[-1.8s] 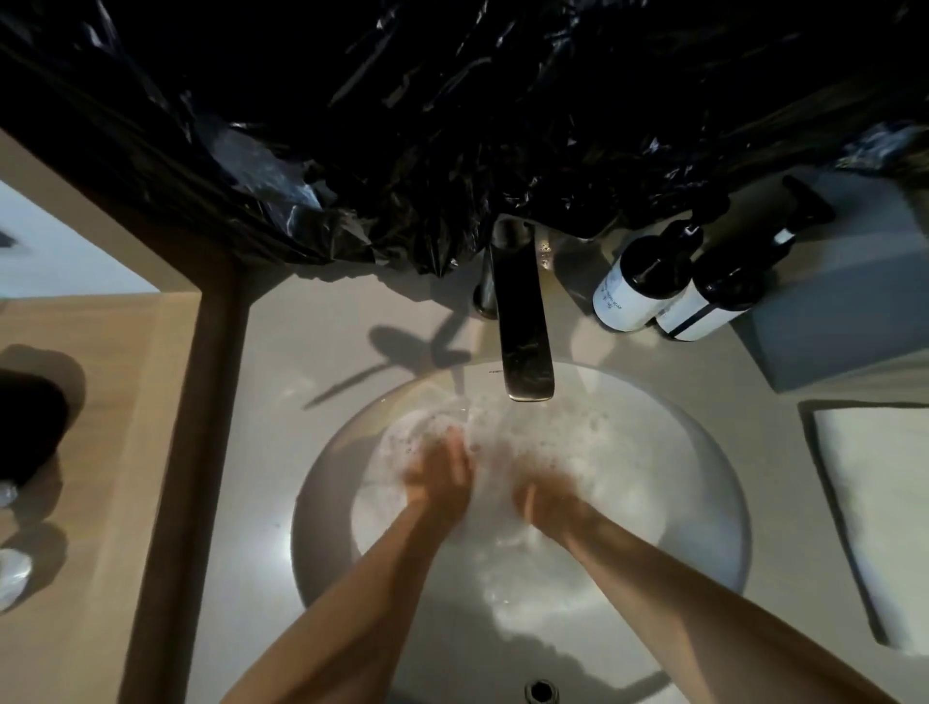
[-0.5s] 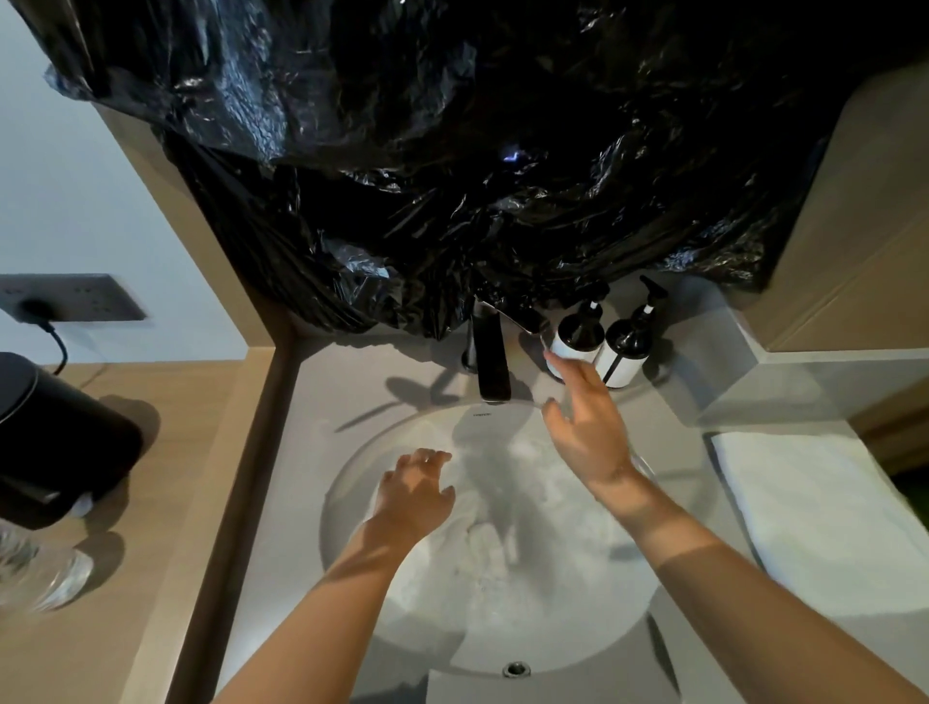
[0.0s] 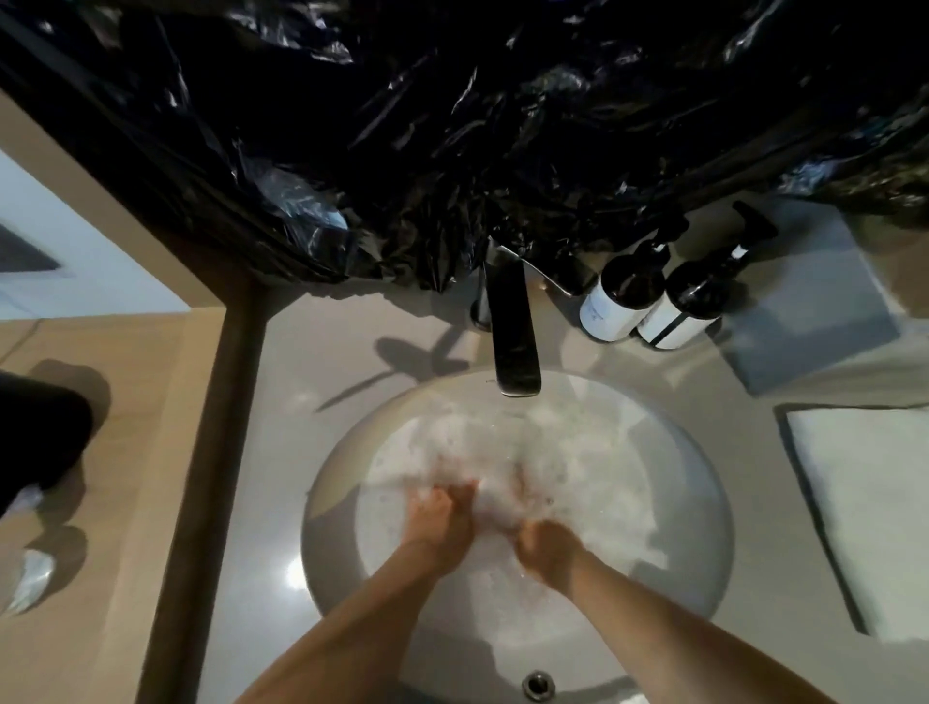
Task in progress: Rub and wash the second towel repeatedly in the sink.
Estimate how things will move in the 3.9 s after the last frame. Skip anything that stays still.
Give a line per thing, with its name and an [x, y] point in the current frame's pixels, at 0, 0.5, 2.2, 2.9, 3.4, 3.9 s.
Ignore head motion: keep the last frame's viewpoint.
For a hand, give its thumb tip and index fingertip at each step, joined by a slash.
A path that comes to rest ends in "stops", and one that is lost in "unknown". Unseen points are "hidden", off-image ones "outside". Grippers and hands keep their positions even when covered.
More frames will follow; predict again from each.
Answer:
wet white towel: [496, 505] [530, 469] [503, 472] [566, 471] [520, 527] [517, 505]
left hand: [473, 504]/[466, 474] [483, 449]/[499, 447] [480, 478]/[470, 484] [517, 469]/[495, 431] [499, 532]/[499, 518] [488, 494]/[484, 496]
right hand: [509, 508]/[510, 511] [552, 439]/[546, 463] [530, 454]/[528, 463] [597, 431]/[630, 469] [526, 560]/[541, 476] [531, 524]/[522, 491]

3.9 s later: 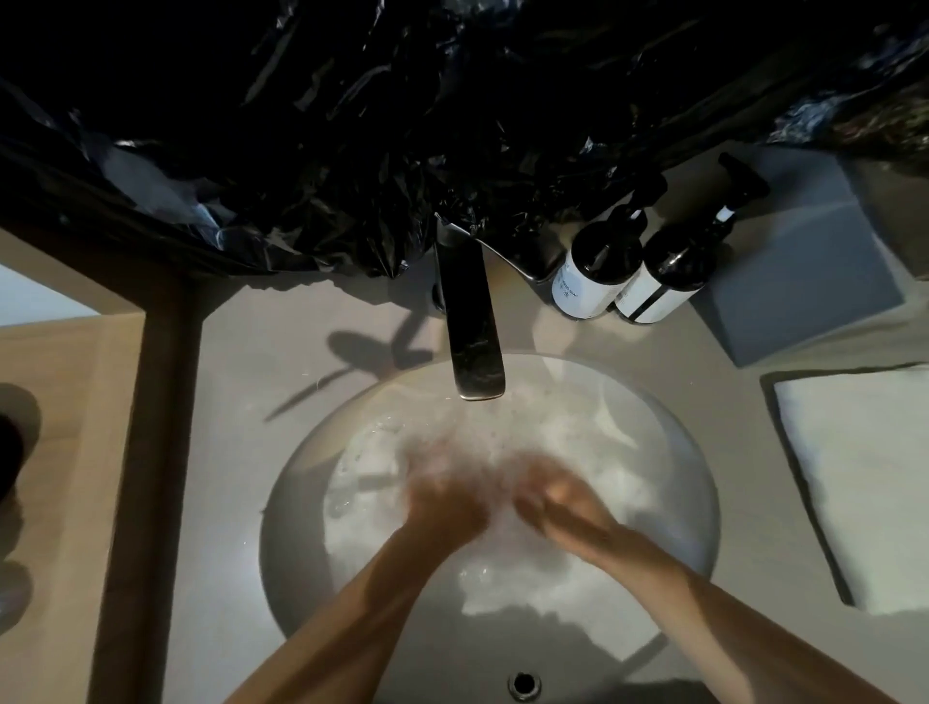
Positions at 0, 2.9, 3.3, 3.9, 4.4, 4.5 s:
wet white towel: [496, 494] [472, 447] [481, 473] [482, 459] [492, 462] [496, 461]
left hand: [466, 483]/[463, 485] [441, 424]/[458, 425] [456, 432]/[457, 439] [455, 419]/[467, 439] [472, 428]/[501, 463] [472, 425]/[504, 457]
right hand: [513, 512]/[502, 478] [464, 421]/[453, 447] [487, 445]/[516, 477] [494, 458]/[504, 467] [496, 429]/[481, 470] [494, 421]/[483, 462]

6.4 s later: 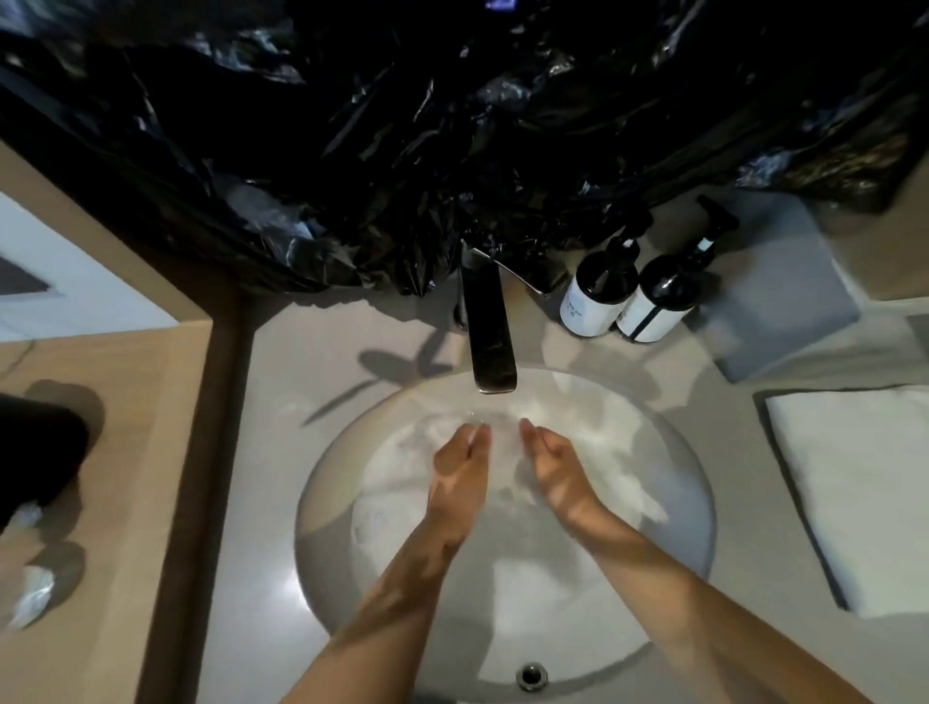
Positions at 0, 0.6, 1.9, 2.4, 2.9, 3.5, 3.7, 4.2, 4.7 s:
wet white towel: [504, 464] [504, 515] [528, 493] [502, 500] [493, 475] [550, 449] [524, 454] [499, 492] [493, 473]
left hand: [484, 426]/[490, 452] [479, 422]/[501, 447] [479, 418]/[471, 461] [492, 549]/[476, 491] [481, 479]/[464, 468] [498, 424]/[497, 453] [486, 444]/[468, 440] [489, 509]/[475, 483] [469, 471]/[459, 474]
right hand: [521, 421]/[524, 457] [499, 419]/[483, 456] [551, 397]/[584, 449] [506, 526]/[515, 457] [510, 481]/[504, 454] [547, 445]/[582, 426] [570, 449]/[578, 429] [507, 502]/[516, 452] [507, 443]/[511, 464]

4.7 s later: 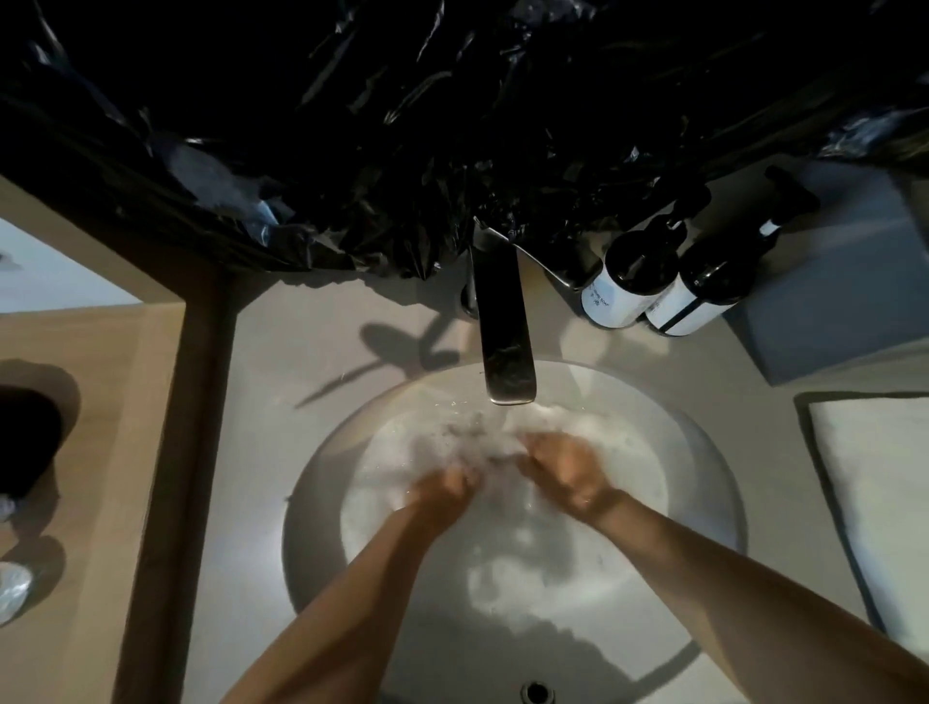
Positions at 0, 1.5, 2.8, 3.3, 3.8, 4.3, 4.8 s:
wet white towel: [499, 467] [485, 490] [504, 489] [514, 483] [580, 495] [504, 510] [452, 486]
left hand: [473, 465]/[462, 466] [443, 464]/[442, 459] [506, 490]/[492, 515] [521, 505]/[499, 435] [559, 582]/[549, 511] [472, 504]/[456, 480] [442, 497]/[440, 474]
right hand: [516, 439]/[519, 457] [500, 450]/[506, 448] [520, 487]/[520, 485] [536, 429]/[529, 456] [644, 400]/[593, 432] [541, 467]/[540, 495] [460, 475]/[446, 491]

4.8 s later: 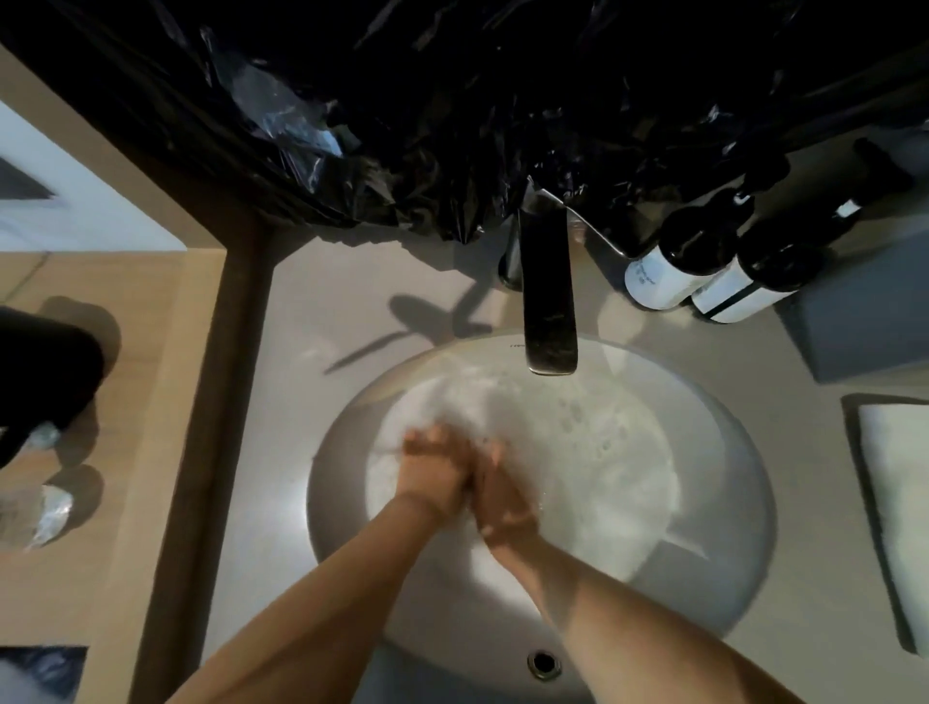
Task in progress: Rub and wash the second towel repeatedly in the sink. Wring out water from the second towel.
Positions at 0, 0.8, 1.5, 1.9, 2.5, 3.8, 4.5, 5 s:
wet white towel: [472, 457] [503, 518] [484, 495] [458, 506] [455, 507] [476, 492] [475, 488] [478, 453]
dark metal faucet lever: [592, 219] [592, 219] [592, 219] [592, 219] [592, 219] [592, 219] [549, 216] [545, 222]
left hand: [462, 467]/[460, 444] [507, 450]/[504, 482] [463, 437]/[466, 446] [468, 462]/[437, 485] [477, 475]/[450, 490] [512, 430]/[512, 399] [484, 415]/[487, 392] [472, 491]/[437, 427]
right hand: [481, 447]/[465, 461] [527, 466]/[508, 463] [498, 451]/[480, 473] [555, 470]/[536, 436] [520, 467]/[526, 453] [632, 332]/[617, 347] [634, 240]/[607, 240] [506, 475]/[504, 469]

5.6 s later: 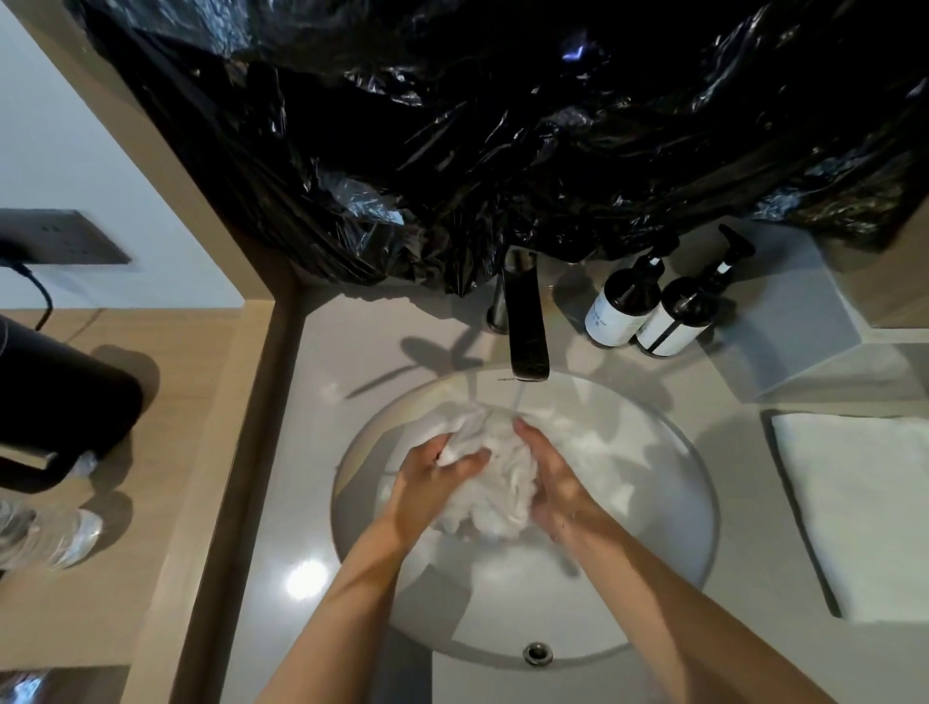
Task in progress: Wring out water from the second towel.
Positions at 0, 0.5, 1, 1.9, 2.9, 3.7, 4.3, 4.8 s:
wet white towel: [486, 472] [482, 438] [514, 431] [583, 430] [524, 439] [524, 438] [464, 420] [502, 424]
left hand: [488, 453]/[480, 456] [482, 459]/[472, 448] [511, 483]/[474, 442] [573, 518]/[546, 442] [544, 430]/[538, 402] [544, 412]/[540, 382] [433, 398]/[458, 393] [462, 435]/[471, 433]
right hand: [512, 419]/[488, 436] [490, 367]/[492, 370] [547, 373]/[521, 383] [631, 360]/[591, 380] [588, 478]/[580, 474] [513, 489]/[560, 400] [488, 425]/[496, 410] [527, 388]/[518, 373]

